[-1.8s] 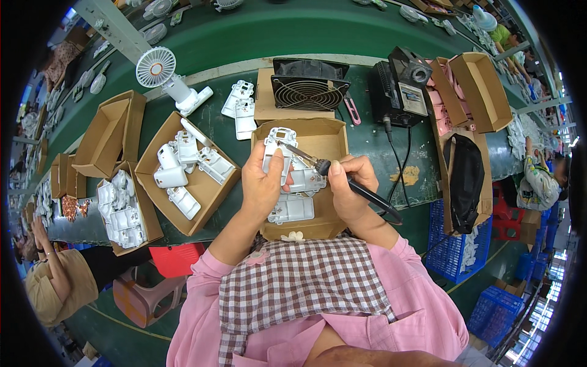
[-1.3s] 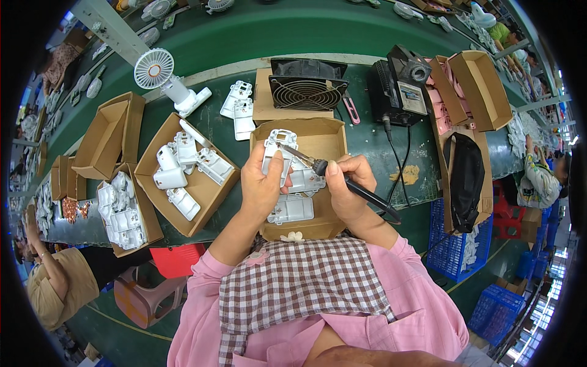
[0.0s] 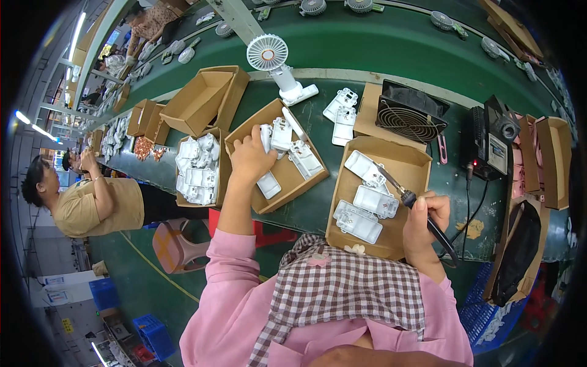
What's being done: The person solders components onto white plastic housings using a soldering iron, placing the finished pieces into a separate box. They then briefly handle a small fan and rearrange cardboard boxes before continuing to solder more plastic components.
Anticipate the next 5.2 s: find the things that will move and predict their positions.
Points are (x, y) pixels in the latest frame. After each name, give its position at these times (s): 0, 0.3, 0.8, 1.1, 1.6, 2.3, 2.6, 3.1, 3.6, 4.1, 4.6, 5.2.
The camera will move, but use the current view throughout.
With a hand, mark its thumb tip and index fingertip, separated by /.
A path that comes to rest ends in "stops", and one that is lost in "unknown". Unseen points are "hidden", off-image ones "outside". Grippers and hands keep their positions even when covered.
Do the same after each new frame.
black soldering iron: (418, 209) (417, 207) (420, 207) (421, 205) (419, 205) (418, 206) (418, 205) (418, 205) (423, 206) (430, 214) (424, 215) (421, 212)
stack of white plastic housings: (268, 140) (264, 143) (264, 152) (261, 154) (261, 154) (268, 147) (263, 157) (264, 150) (275, 152) (343, 167) (371, 164) (370, 164)
left hand: (271, 153)/(254, 127) (254, 153)/(247, 131) (255, 154)/(240, 135) (282, 186)/(268, 173) (245, 201)/(252, 192) (267, 147)/(255, 144) (257, 166)/(246, 165) (262, 154)/(251, 151) (278, 155)/(257, 140) (346, 172)/(352, 154) (375, 172)/(371, 156) (373, 172)/(369, 156)
right hand: (418, 201)/(423, 206) (416, 199)/(421, 204) (418, 195)/(422, 204) (421, 194)/(425, 202) (420, 194)/(424, 202) (417, 195)/(421, 203) (415, 194)/(421, 201) (416, 193)/(422, 202) (421, 195)/(426, 204) (432, 203)/(435, 210) (421, 205)/(427, 210) (417, 199)/(423, 206)

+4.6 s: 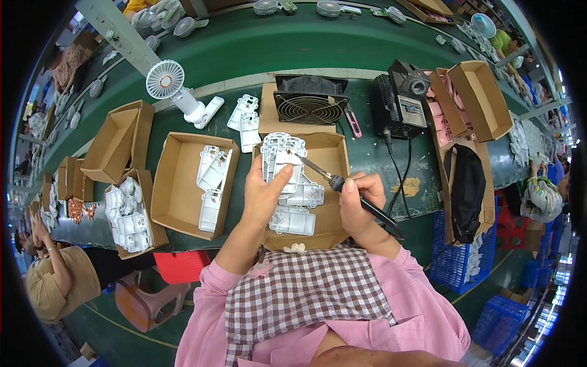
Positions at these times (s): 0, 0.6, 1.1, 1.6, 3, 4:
black soldering iron: (350, 191) (346, 189) (345, 189) (346, 189) (339, 194) (338, 192)
left hand: (289, 167)/(281, 153) (287, 167)/(279, 154) (288, 168)/(279, 154) (289, 169)/(280, 154) (278, 165)/(274, 153) (280, 168)/(277, 155)
right hand: (344, 182)/(352, 186) (338, 178)/(347, 182) (336, 178)/(345, 183) (337, 179)/(345, 182) (327, 184)/(337, 187) (328, 182)/(336, 185)

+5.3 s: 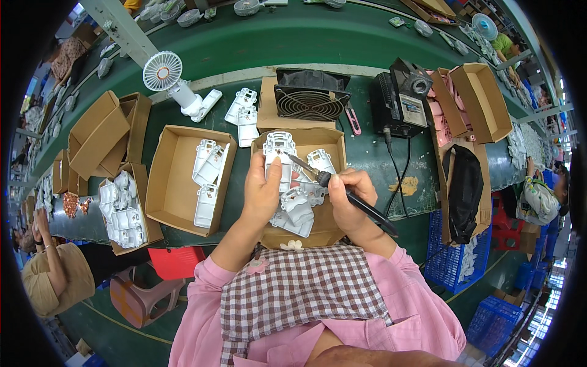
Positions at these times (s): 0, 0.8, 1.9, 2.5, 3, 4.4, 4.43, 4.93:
black soldering iron: (340, 189) (337, 188) (338, 186) (347, 192) (339, 190) (338, 187) (338, 188) (353, 186)
stack of white plastic housings: (279, 158) (279, 158) (282, 159) (283, 160) (278, 169) (282, 172) (281, 172) hidden
left hand: (278, 159)/(282, 155) (279, 161)/(280, 157) (283, 163)/(283, 158) (287, 162)/(288, 157) (280, 161)/(288, 163) (285, 164)/(290, 165) (285, 164)/(290, 164) (203, 189)/(190, 183)
right hand: (331, 180)/(338, 182) (326, 177)/(334, 181) (328, 177)/(335, 179) (343, 184)/(348, 183) (329, 180)/(336, 182) (329, 179)/(336, 181) (329, 179)/(336, 181) (348, 174)/(353, 179)

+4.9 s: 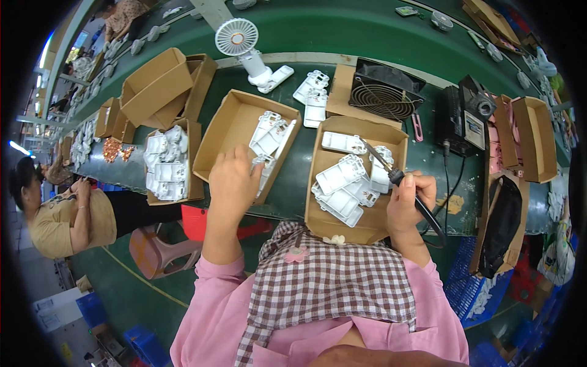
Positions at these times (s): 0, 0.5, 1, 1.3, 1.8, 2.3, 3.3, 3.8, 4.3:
black soldering iron: (407, 189) (406, 187) (405, 186) (406, 186) (406, 188) (407, 189) (417, 197) (399, 190) (399, 190)
stack of white plastic housings: (269, 147) (253, 169) (265, 134) (251, 127) (278, 142) (257, 129) (336, 143) (346, 141) (346, 142)
left hand: (259, 159)/(247, 150) (246, 177)/(238, 171) (262, 142)/(258, 129) (250, 138)/(241, 121) (277, 155)/(266, 138) (257, 139)/(245, 124) (344, 155)/(336, 126) (356, 154)/(345, 128) (355, 154)/(344, 129)
right hand: (406, 177)/(408, 183) (405, 174)/(408, 181) (405, 173)/(408, 183) (406, 172)/(408, 182) (404, 175)/(408, 182) (405, 176)/(408, 183) (420, 191)/(425, 188) (395, 179)/(401, 185) (395, 178)/(401, 184)

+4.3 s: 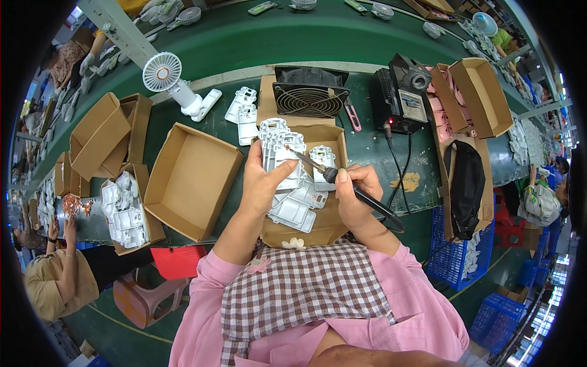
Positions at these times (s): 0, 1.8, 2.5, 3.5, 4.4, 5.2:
left hand: (294, 161)/(279, 138) (283, 157)/(273, 139) (284, 157)/(272, 140) (290, 158)/(276, 142) (274, 155)/(263, 140) (278, 155)/(269, 141)

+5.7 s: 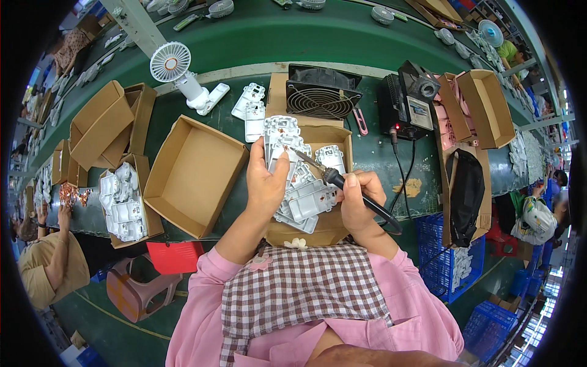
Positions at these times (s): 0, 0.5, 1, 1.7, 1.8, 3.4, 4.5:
stack of white plastic housings: (284, 146) (288, 146) (287, 146) (290, 153) stops
left hand: (285, 155)/(277, 140) (289, 157)/(281, 141) (292, 158)/(283, 139) (291, 153)/(284, 143) (291, 154)/(284, 144) (293, 157)/(284, 147) (289, 153)/(292, 147)

